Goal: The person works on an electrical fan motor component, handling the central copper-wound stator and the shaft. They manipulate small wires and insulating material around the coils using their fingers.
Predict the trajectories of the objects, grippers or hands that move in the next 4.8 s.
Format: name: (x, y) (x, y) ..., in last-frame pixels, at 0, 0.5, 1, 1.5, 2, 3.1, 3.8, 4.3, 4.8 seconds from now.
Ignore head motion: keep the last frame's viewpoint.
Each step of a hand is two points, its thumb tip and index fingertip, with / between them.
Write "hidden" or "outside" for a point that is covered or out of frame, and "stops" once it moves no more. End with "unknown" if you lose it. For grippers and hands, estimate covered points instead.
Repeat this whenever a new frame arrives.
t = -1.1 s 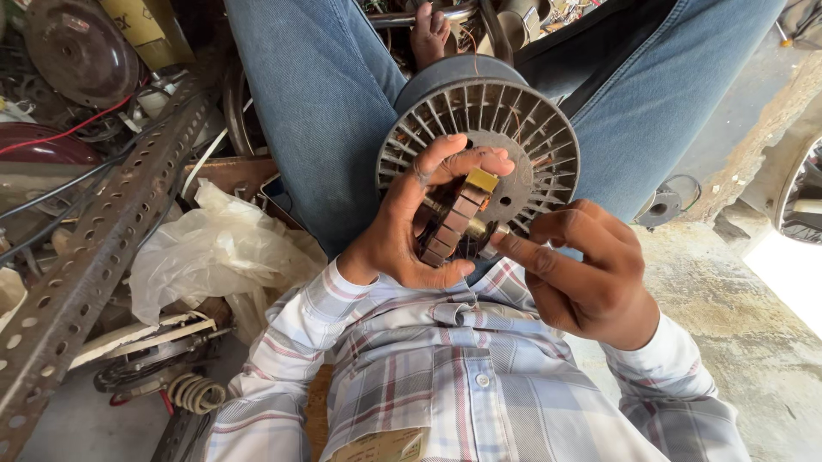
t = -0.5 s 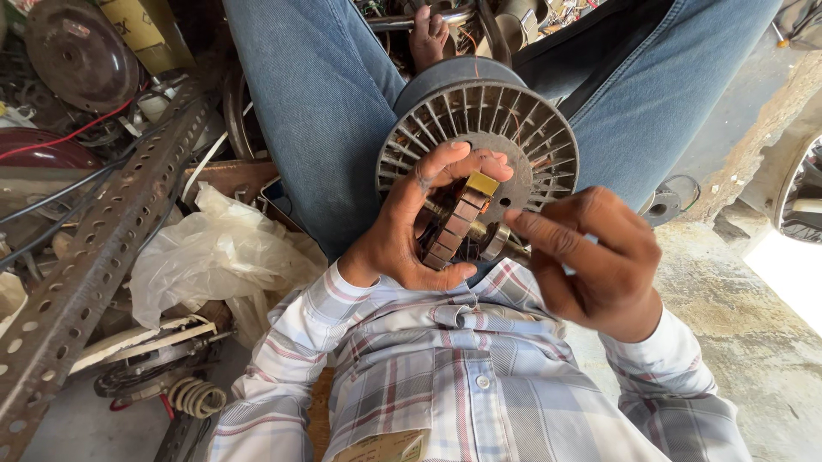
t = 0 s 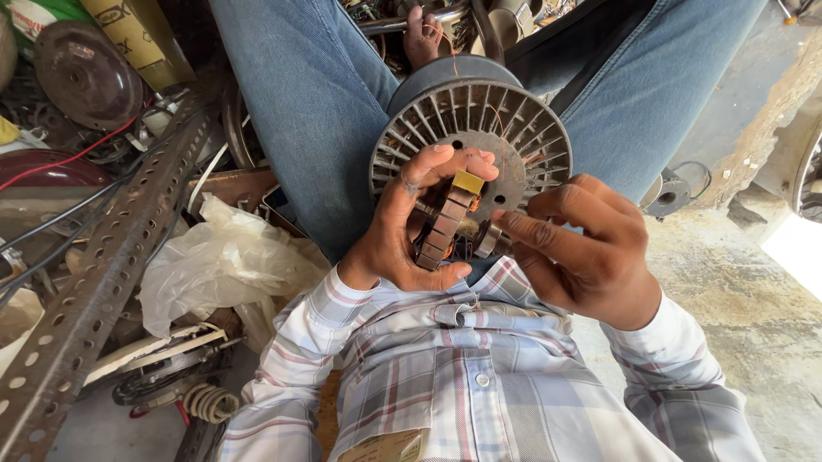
copper-wound stator with shaft: (450, 222) (457, 224) (464, 229) (456, 229) (455, 217) (505, 223) (510, 222) (472, 207) (468, 194)
left hand: (466, 270)/(452, 150) (475, 274)/(456, 149) (478, 275)/(459, 154) (476, 275)/(424, 198) (450, 262)/(380, 192) (468, 301)/(406, 210) (451, 239)/(452, 237) (442, 237)/(440, 233) (447, 221)/(431, 194)
right hand: (514, 238)/(499, 215) (500, 276)/(474, 251) (519, 250)/(501, 240) (522, 232)/(511, 213) (493, 281)/(491, 246) (563, 204)/(539, 183) (523, 128)/(519, 109) (527, 239)/(536, 214) (519, 205)/(530, 181)

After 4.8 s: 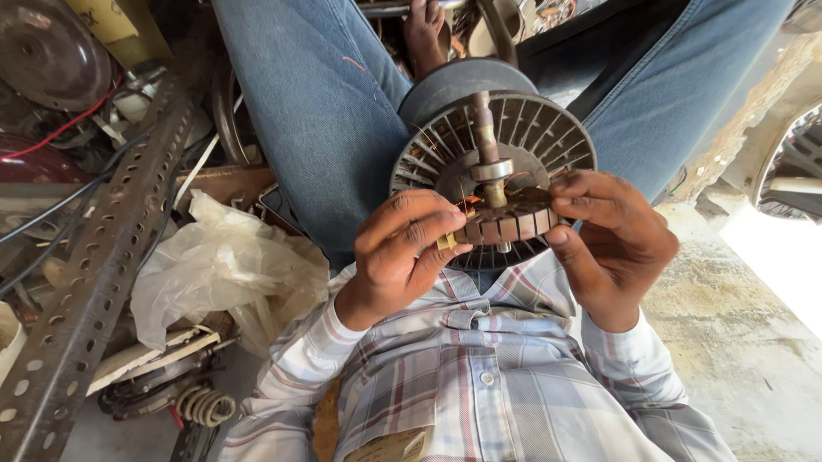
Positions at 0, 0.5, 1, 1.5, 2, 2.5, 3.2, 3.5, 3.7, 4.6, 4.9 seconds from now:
copper-wound stator with shaft: (503, 221) (545, 243) stops
small yellow insulation strip: hidden hidden hidden (528, 309) (517, 309) (516, 272) (542, 201) (541, 211) (547, 214) (513, 280) (514, 302)
left hand: (469, 242)/(458, 215) (444, 251)/(404, 182) (379, 224)/(339, 181) (518, 321)/(528, 292) (509, 328)/(510, 305) (507, 312)/(499, 282) (487, 243)/(460, 186) (490, 249)/(463, 191) (491, 251)/(465, 190) (507, 296)/(496, 286) (514, 308)/(511, 323)
right hand: (549, 229)/(561, 204) (628, 52)/(640, 36) outside (526, 344)/(533, 347) (523, 305)/(529, 299) (526, 277)/(534, 262) (547, 200)/(569, 205) (540, 207)/(567, 210) (541, 204)/(594, 202) (510, 272)/(518, 256) (515, 289)/(518, 280)

